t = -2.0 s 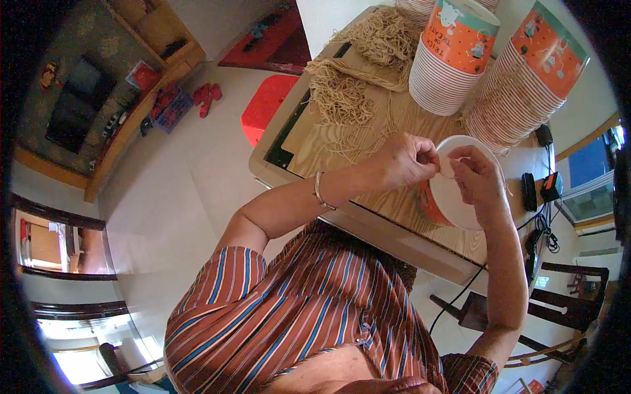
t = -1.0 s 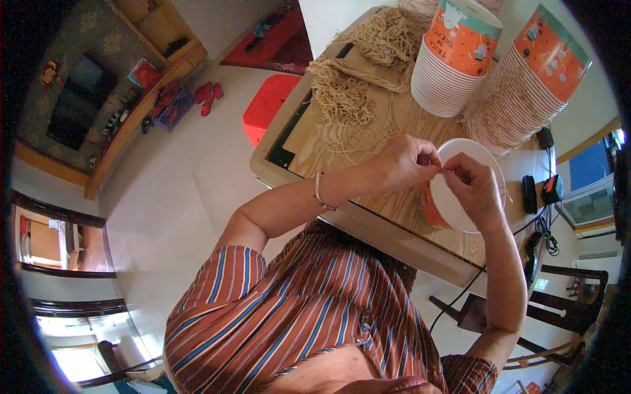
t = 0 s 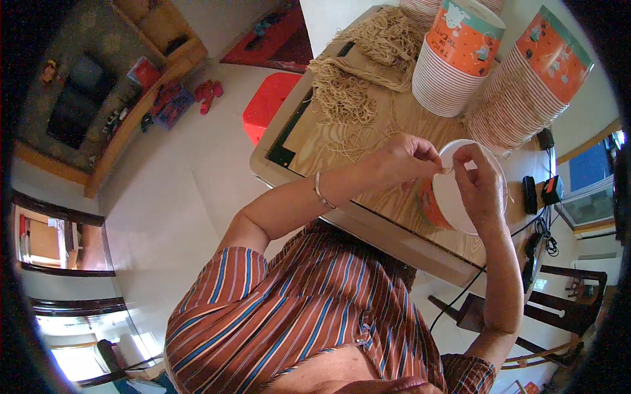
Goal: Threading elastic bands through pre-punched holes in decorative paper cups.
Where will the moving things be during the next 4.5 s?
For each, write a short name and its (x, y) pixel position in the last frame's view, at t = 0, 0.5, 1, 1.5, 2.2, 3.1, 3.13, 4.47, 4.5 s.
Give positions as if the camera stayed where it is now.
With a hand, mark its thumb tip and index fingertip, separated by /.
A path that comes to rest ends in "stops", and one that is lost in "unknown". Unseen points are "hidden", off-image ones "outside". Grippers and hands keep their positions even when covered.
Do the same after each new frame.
right hand: (456, 164)/(456, 161) (451, 173)/(449, 167) (449, 175)/(448, 170) (449, 174)/(448, 177) (448, 173)/(447, 179) (450, 174)/(451, 169) (450, 175)/(451, 170) (445, 174)/(446, 183) (444, 174)/(446, 183)

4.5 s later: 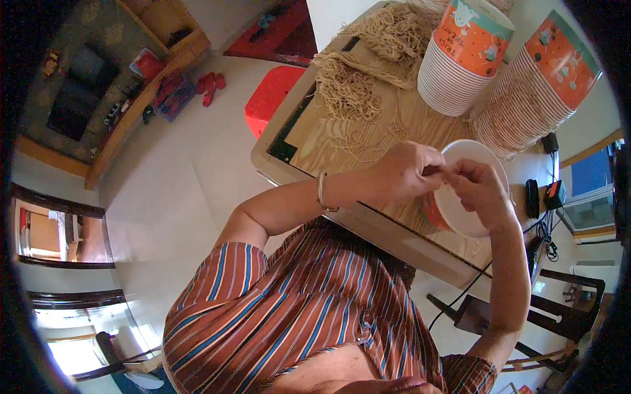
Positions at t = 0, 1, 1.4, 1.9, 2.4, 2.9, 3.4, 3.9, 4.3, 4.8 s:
thin tan string: (444, 171) (449, 174) (448, 179) (450, 188) (450, 187) (447, 184) (449, 183) (449, 184) (450, 185) (455, 185)
right hand: (449, 175)/(450, 184) (457, 179)/(455, 174) (453, 180)/(452, 176) (453, 183)/(450, 182) (452, 180)/(452, 179) (453, 180)/(454, 178) (454, 182)/(457, 183) (454, 182)/(455, 186) (451, 179)/(453, 185) (465, 168)/(464, 163)

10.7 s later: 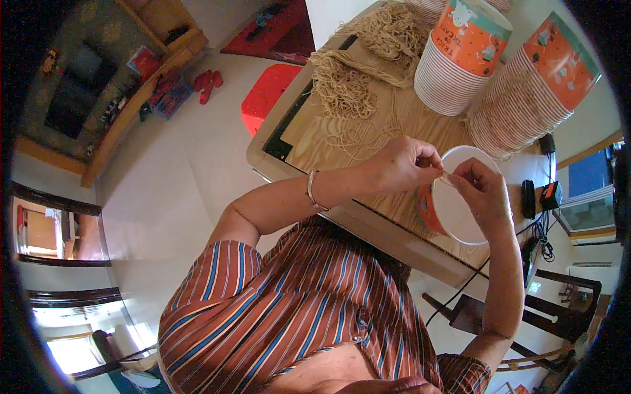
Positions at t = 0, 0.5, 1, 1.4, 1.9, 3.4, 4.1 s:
left hand: (436, 176)/(437, 172) (436, 177)/(434, 174) (435, 167)/(430, 167) (431, 180)/(429, 171) (425, 177)/(423, 173) stops

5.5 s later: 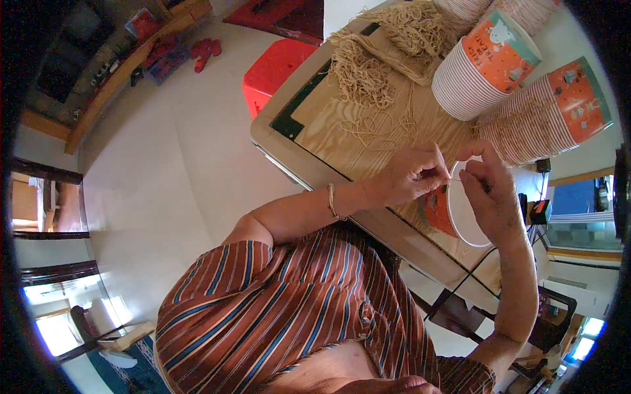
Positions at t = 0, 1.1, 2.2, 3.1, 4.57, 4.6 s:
orange and teal paper cup: (465, 202) (463, 221) (465, 213) (461, 215) (501, 215) (510, 214)
thin tan string: (455, 179) (466, 184) (452, 172) (463, 169) hidden hidden
left hand: (441, 182)/(444, 179) (449, 192)/(452, 188) (449, 171)/(445, 172) (447, 170)/(450, 163) (483, 185)/(481, 179) (494, 184)/(493, 176)
right hand: (467, 175)/(465, 164) (482, 178)/(483, 165) (494, 180)/(487, 178) (490, 174)/(483, 174) (515, 244)/(515, 250) (522, 244)/(522, 250)

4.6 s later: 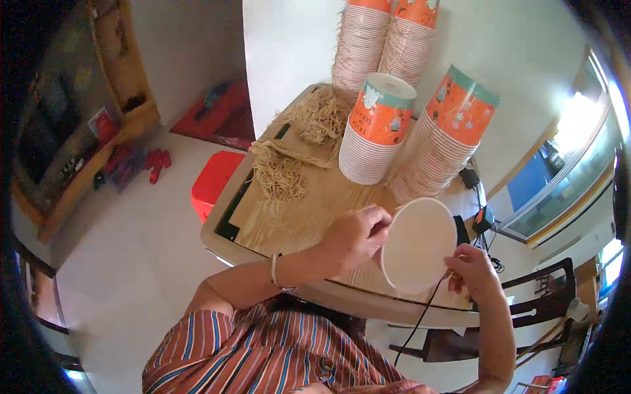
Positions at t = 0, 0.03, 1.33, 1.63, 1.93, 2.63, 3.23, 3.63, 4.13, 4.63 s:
orange and teal paper cup: (418, 245) (425, 241) (492, 50) (491, 59) (496, 67) (495, 84) (484, 101) (477, 106) (472, 109) (471, 109)
left hand: (386, 230)/(384, 226) (394, 226)/(392, 220) (465, 59)/(465, 50) (461, 74)/(466, 66) (463, 82)/(467, 77) (453, 101)/(457, 96) (442, 124)/(450, 119) (437, 133)/(446, 127) (431, 136)/(443, 131) (416, 191)/(422, 187)
right hand: (448, 261)/(451, 265) (454, 257)/(457, 261) (503, 92)/(504, 83) (500, 108)/(503, 99) (500, 112)/(497, 108) (498, 121)/(502, 110) (492, 128)/(492, 119) (487, 131)/(486, 119) (483, 133)/(482, 123) (496, 169)/(495, 165)

